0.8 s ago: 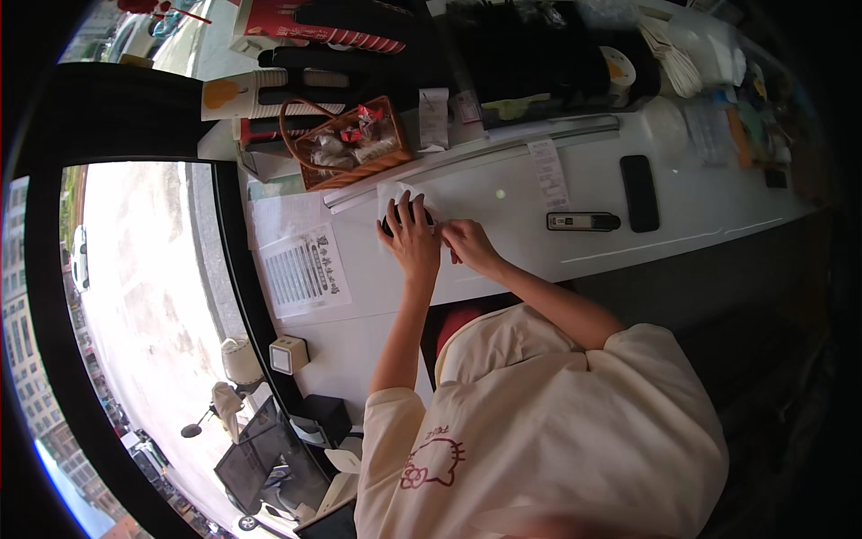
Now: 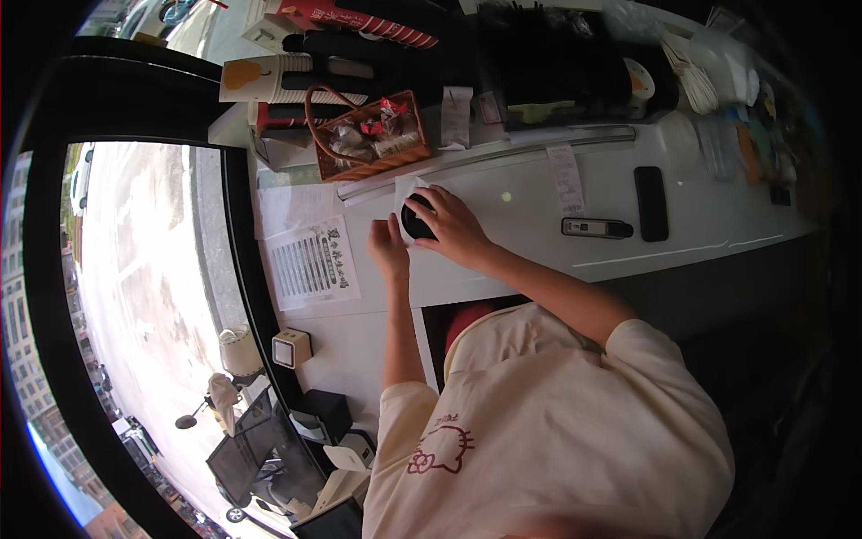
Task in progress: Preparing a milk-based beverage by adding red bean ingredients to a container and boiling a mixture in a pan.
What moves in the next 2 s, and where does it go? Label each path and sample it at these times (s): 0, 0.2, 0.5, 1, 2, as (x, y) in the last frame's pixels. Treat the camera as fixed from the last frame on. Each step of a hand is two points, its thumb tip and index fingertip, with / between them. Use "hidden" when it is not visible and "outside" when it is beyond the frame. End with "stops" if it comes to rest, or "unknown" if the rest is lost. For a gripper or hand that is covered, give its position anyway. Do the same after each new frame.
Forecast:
drink cup with black lid and white paper liner: (420, 217) (413, 235) (419, 227) (418, 223) (417, 220)
left hand: (394, 217)/(396, 230) (386, 227)/(391, 236) (389, 230)/(392, 237) (395, 229)/(392, 213) (389, 221)/(376, 229)
right hand: (421, 249)/(405, 211) (422, 254)/(398, 224) (433, 239)/(424, 207) (440, 206)/(451, 207) (448, 220)/(461, 218)

